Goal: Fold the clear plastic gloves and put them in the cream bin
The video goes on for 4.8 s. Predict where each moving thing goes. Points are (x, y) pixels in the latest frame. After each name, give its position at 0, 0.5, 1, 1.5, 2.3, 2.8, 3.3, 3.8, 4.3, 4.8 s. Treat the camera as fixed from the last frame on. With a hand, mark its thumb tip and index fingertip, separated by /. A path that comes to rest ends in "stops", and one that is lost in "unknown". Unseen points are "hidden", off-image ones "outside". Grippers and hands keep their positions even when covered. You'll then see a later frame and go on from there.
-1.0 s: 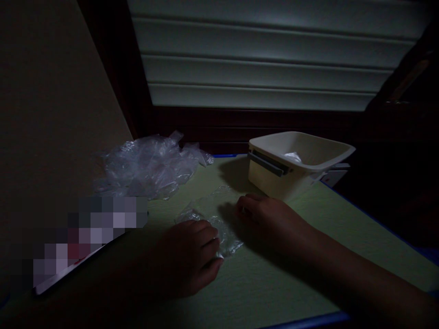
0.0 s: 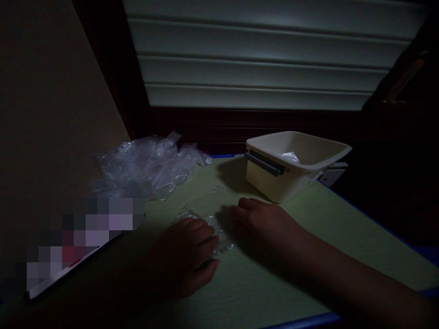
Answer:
clear plastic glove: (213, 220) (215, 243) (222, 244) (228, 255) (230, 256) (228, 251) (223, 244) (224, 244) (222, 249) (225, 251)
left hand: (214, 258)/(216, 253) (197, 221)/(202, 231) (214, 246)/(210, 245) (211, 240)/(212, 240) (209, 239)/(215, 238) (199, 216)/(202, 202) (194, 208)/(193, 212) (196, 211)/(195, 211) (191, 218)/(193, 213) (190, 217)/(190, 220)
right hand: (237, 221)/(236, 223) (232, 226)/(221, 230) unknown

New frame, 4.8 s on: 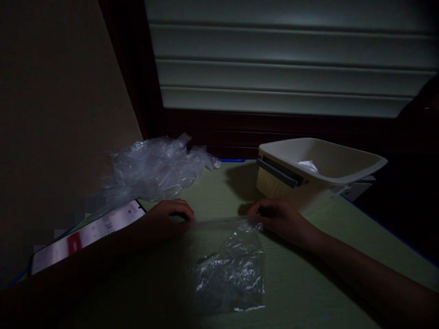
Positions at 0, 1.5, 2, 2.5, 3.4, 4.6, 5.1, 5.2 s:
clear plastic glove: (228, 265) (228, 272) (228, 264) (230, 260) (228, 251) stops
right hand: (248, 218)/(248, 220) (215, 238)/(201, 234) (224, 229)/(219, 227) (257, 221)/(245, 221) (255, 212)/(252, 217) (253, 229)/(256, 231) (253, 235)/(252, 229) (254, 235)/(252, 229)

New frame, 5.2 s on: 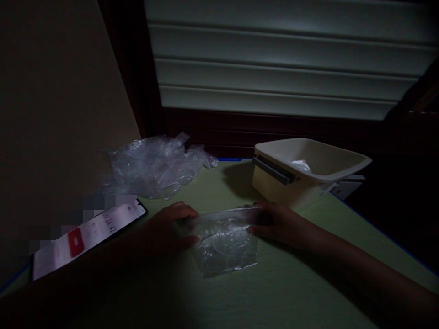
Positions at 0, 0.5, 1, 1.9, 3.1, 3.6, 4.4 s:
clear plastic glove: (225, 241) (225, 241) (229, 247) (228, 250) (237, 227) (228, 236) (225, 233)
left hand: (196, 235)/(194, 227) (197, 236)/(193, 236) (192, 237)/(196, 245) (198, 278)/(202, 267) (208, 275)/(219, 254) (209, 272)/(215, 252) (223, 286)/(219, 272)
right hand: (249, 229)/(247, 224) (249, 233)/(248, 228) (256, 236)/(253, 244) unknown

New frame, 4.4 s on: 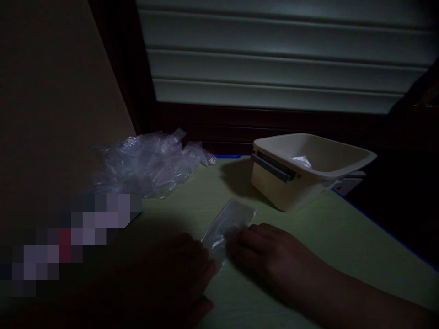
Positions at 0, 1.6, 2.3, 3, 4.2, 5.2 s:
clear plastic glove: (222, 234) (217, 229) (217, 231) (215, 231) (218, 230) (217, 247)
left hand: (218, 292)/(215, 274) (203, 246)/(213, 244) (202, 244)/(212, 223) (207, 245)/(215, 243) (199, 238)/(212, 234) (202, 234)/(208, 228)
right hand: (238, 254)/(234, 257) (233, 252)/(228, 251) (231, 248)/(228, 229) (228, 247)/(222, 246) (242, 250)/(225, 239) (232, 245)/(224, 239)

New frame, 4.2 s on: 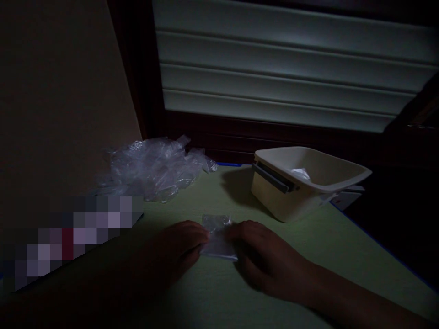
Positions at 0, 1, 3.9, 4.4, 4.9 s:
clear plastic glove: (218, 237) (216, 254) (221, 253) (235, 234) (289, 143)
right hand: (241, 258)/(225, 247) (231, 253)/(224, 246) (223, 258)/(235, 257) (245, 227)/(242, 233) (297, 140)/(294, 146)

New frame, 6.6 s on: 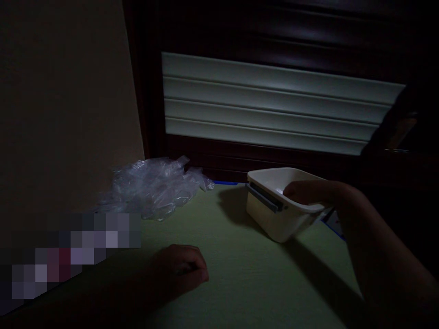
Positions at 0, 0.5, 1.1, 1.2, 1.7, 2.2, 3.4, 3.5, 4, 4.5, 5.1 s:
clear plastic glove: hidden hidden hidden hidden hidden hidden (162, 201) (163, 201) (180, 208) (198, 217) (203, 230)
left hand: (206, 274)/(202, 284) (198, 261)/(198, 272) (183, 229)/(182, 233) (183, 219)/(182, 222) unknown

